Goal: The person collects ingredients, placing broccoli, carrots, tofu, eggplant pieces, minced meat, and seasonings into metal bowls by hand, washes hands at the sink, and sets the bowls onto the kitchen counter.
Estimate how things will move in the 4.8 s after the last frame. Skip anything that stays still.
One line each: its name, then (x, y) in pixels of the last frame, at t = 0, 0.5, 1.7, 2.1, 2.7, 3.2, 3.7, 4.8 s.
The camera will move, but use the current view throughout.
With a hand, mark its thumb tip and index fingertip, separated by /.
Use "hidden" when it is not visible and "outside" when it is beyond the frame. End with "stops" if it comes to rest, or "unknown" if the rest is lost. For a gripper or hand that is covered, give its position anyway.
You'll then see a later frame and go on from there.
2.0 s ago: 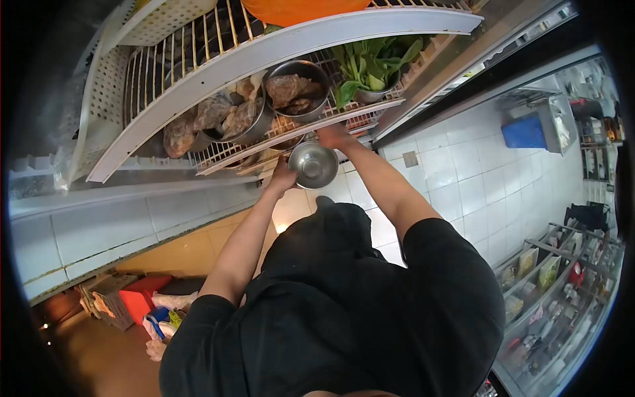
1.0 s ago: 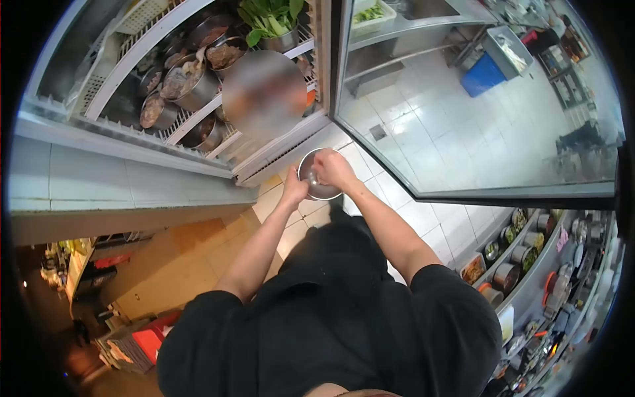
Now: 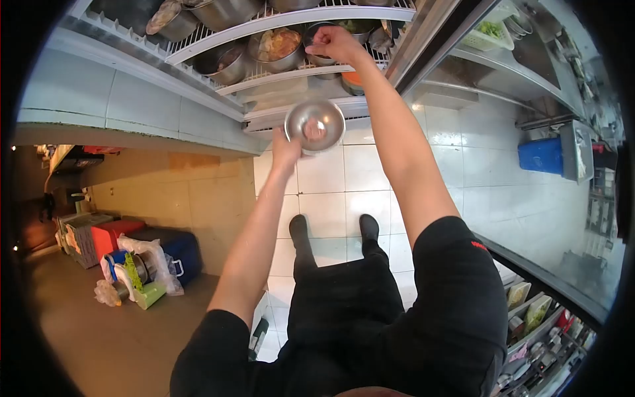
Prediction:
steel mixing bowl for meat: (315, 126) (319, 121) (308, 117) (321, 89) (389, 208) (480, 313) (510, 310) (571, 275)
steel mixing bowl for vegetables: hidden hidden hidden hidden hidden hidden (549, 370) (544, 352)
portion of pink minced meat: (315, 129) (321, 122) (307, 115) (323, 89) (387, 214) (475, 315) (506, 313) (569, 277)
yellow food chunks: hidden hidden hidden hidden hidden hidden (521, 352) (537, 350)
left hand: (299, 137)/(290, 126) (301, 133)/(295, 122) (290, 116)/(285, 100) (321, 90)/(319, 59) (385, 198)/(392, 194) (485, 308)/(486, 299) (514, 306)/(514, 300) (576, 272)/(575, 270)
right hand: (305, 52)/(318, 48) (342, 30)/(345, 21) (349, 6)/(350, 7) (357, 24)/(354, 17) (567, 258)/(580, 242) (529, 331)/(533, 323) (523, 352)/(523, 351) (534, 355)/(531, 357)

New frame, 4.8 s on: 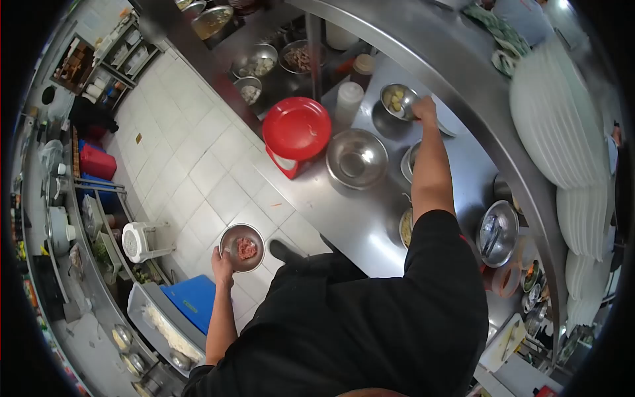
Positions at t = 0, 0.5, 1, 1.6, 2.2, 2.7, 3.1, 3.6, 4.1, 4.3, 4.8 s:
steel mixing bowl for meat: (241, 248) (183, 185) (117, 145) (133, 107) (158, 85) (157, 91) (143, 110) (148, 85) (169, 47) (173, 39) (172, 41)
steel mixing bowl for vegetables: (400, 101) (324, 132) (93, 108) (120, 66) (142, 51) (138, 57) (123, 84) (133, 66) (159, 28) (164, 21) (164, 20)
portion of pink minced meat: (246, 248) (184, 183) (120, 141) (134, 103) (155, 87) (154, 94) (141, 110) (147, 85) (169, 45) (174, 37) (173, 39)
yellow food chunks: (396, 100) (333, 141) (131, 113) (143, 78) (164, 60) (162, 65) (141, 91) (146, 74) (172, 35) (177, 27) (176, 28)
left hand: (226, 250)/(224, 243) (179, 163)/(187, 143) (122, 125)/(125, 121) (136, 91)/(140, 86) (158, 70)/(167, 62) (157, 77)/(164, 69) (141, 100)/(145, 95) (145, 79)/(149, 76) (169, 42)/(172, 40) (174, 34)/(177, 32) (173, 35)/(177, 32)
right hand: (413, 106)/(417, 106) (364, 143)/(373, 136) (145, 68)/(152, 62) outside (138, 67)/(139, 61) (146, 83)/(148, 80) (225, 45)/(233, 42) (259, 17)/(270, 15) (251, 15)/(257, 9) (251, 19)/(258, 17) (245, 20)/(252, 20)

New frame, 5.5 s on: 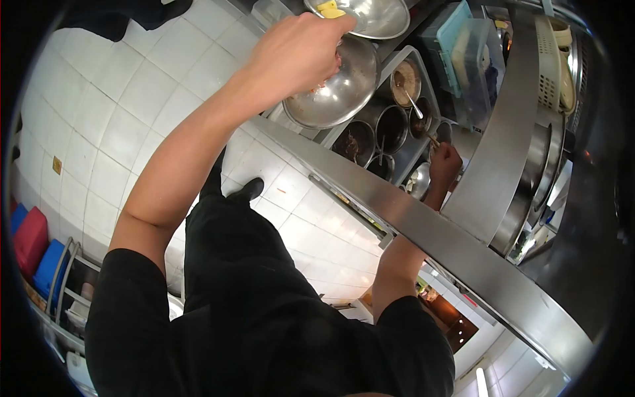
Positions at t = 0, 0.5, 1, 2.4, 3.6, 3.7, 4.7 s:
steel mixing bowl for meat: (331, 81) (358, 76) (375, 74) (418, 99) (411, 91) (418, 93) (260, 88)
steel mixing bowl for vegetables: (363, 14) (389, 13) (403, 11) (436, 35) (427, 31) (429, 32) outside
yellow food chunks: (330, 10) (358, 8) (375, 8) hidden hidden hidden (290, 13)
metal sauce spoon: (430, 138) (423, 134) (421, 132) hidden (411, 122) (426, 122) hidden
left hand: (328, 43)/(341, 34) (359, 51)/(362, 33) (375, 53)/(386, 30) (416, 71)/(422, 63) (411, 63)/(422, 52) (412, 63)/(423, 50) (271, 41)/(279, 22)
right hand: (441, 142)/(440, 144) (429, 142)/(424, 142) (426, 141)/(420, 142) (446, 165)/(440, 162) (417, 146)/(408, 145) (419, 149)/(413, 147) (410, 178)/(407, 183)

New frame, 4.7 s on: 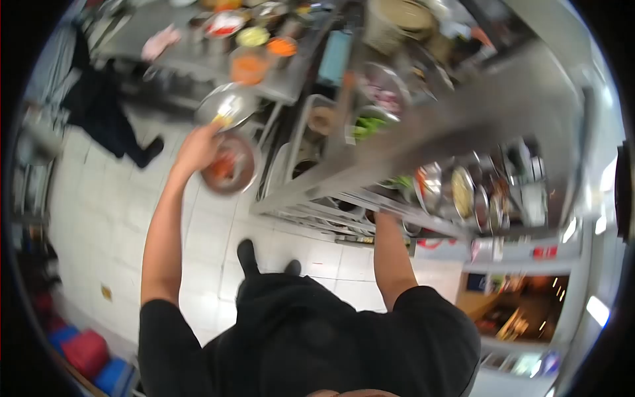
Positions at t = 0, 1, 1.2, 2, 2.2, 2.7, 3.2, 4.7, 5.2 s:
steel mixing bowl for meat: (228, 164) (333, 344) (391, 341) (406, 315) (399, 316) (395, 311) (412, 305) (431, 288) (404, 322)
steel mixing bowl for vegetables: (227, 107) (355, 276) (416, 278) (445, 263) (441, 265) (440, 263) (451, 257) (475, 220) (451, 250)
portion of pink minced meat: (225, 165) (336, 333) (394, 331) (411, 305) (405, 305) (402, 301) (418, 295) (436, 278) (410, 309)
yellow food chunks: (222, 121) (352, 285) (411, 285) (437, 265) (432, 266) (430, 263) (444, 257) (466, 227) (441, 254)
green pepper piece: hidden hidden hidden (442, 280) (438, 272) (436, 270) (448, 264) (470, 230) hidden
red and green pepper pieces: hidden hidden hidden (442, 156) (441, 152) (438, 142) (448, 277) (475, 234) (457, 260)
left hand: (221, 138)/(221, 128) (323, 323)/(339, 313) (386, 322)/(402, 311) (405, 295)/(425, 286) (398, 294)/(418, 286) (397, 289)/(416, 283) (413, 283)/(432, 277) (442, 255)/(452, 247) (406, 293)/(426, 281)
right hand: (367, 175)/(369, 181) (435, 162)/(433, 153) (435, 162)/(435, 155) (446, 156)/(443, 142) (438, 156)/(432, 147) (438, 149)/(433, 142) (493, 163)/(491, 154) (506, 131)/(504, 125) (399, 113)/(387, 108)

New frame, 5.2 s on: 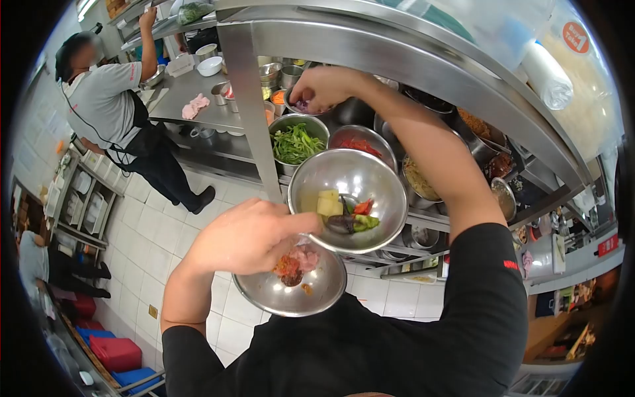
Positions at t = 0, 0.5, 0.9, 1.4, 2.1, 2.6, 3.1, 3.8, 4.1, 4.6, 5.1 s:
steel mixing bowl for meat: (290, 275) (233, 279) (237, 278) (368, 352) (499, 316) (528, 280) (543, 270) (547, 276) (547, 274) (528, 263) (527, 259)
steel mixing bowl for vegetables: (347, 201) (300, 215) (300, 212) (391, 266) (500, 286) (527, 268) (535, 252) (540, 258) stops
portion of pink minced meat: (298, 262) (247, 269) (248, 267) (361, 333) (494, 311) (524, 279) (538, 268) (542, 276) (543, 276) (524, 264) (523, 262)
yellow food chunks: (329, 203) (285, 219) (286, 216) (373, 266) (493, 289) (523, 268) (532, 255) (537, 262) stops
red and green pepper pieces: (364, 215) (305, 230) (309, 231) (419, 294) (511, 298) (535, 272) (544, 255) (548, 260) (548, 259) hidden hidden
dark eggplant pieces: (341, 220) (284, 236) (288, 235) (394, 303) (506, 299) (532, 272) (541, 258) hidden hidden hidden hidden
red onion pieces: (302, 103) (304, 102) (306, 101) (408, 287) (509, 296) (534, 271) (542, 255) (547, 260) hidden hidden hidden
pink cloth: hidden hidden hidden hidden (535, 279) (545, 260) stops
white square dish: hidden hidden hidden hidden hidden (578, 209) (580, 216) (537, 256) stops
white square dish: hidden hidden hidden hidden hidden (588, 198) (588, 198) (588, 198) (588, 198) (589, 191) (570, 255)
left hand: (290, 242)/(310, 230) (236, 251)/(254, 243) (236, 244)/(257, 240) (351, 320)/(372, 310) (500, 299)/(502, 299) (529, 271)/(529, 271) (539, 262)/(539, 260) (544, 268)/(544, 264) (545, 268)/(545, 261) (523, 270)/(519, 266) (522, 256)/(517, 256)
right hand: (312, 109)/(305, 109) (304, 114)/(300, 113) (301, 93)/(299, 93) (433, 279)/(430, 268) (491, 303)/(491, 299) (548, 252)/(551, 249) (588, 230)/(589, 228) (567, 257)/(568, 255) (593, 214)/(593, 210) (597, 200)/(596, 196) (577, 260)/(577, 259)

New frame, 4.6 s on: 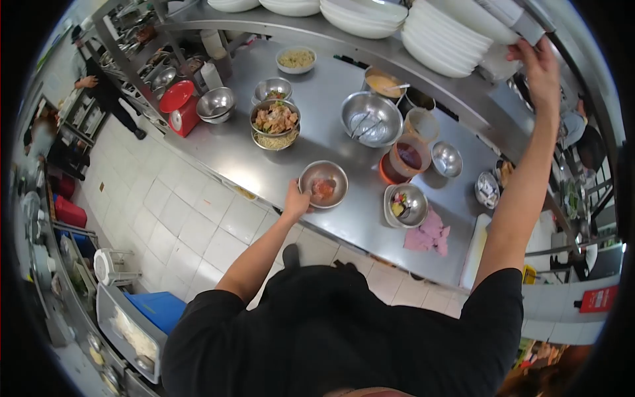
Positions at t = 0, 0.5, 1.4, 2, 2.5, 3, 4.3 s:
steel mixing bowl for meat: (323, 185) (321, 175) (345, 179) stops
portion of pink minced meat: (323, 189) (321, 183) (342, 184) stops
white square dish: (471, 18) (440, 207) (338, 188) stops
stacked steel bowls of chicken and noodles: (276, 123) (276, 123) (276, 123) (310, 107) (320, 88) (323, 80) (322, 92)
large white round plate: hidden hidden hidden hidden (554, 84) (410, 203) (320, 100)
left hand: (307, 193)/(303, 183) (307, 164)/(304, 165) (261, 139)/(255, 136) (295, 111)/(294, 110) (307, 100)/(302, 98) (309, 82)/(306, 81) (284, 63)/(282, 62)
right hand: (521, 42)/(517, 36) (472, 239)/(469, 233) outside unknown

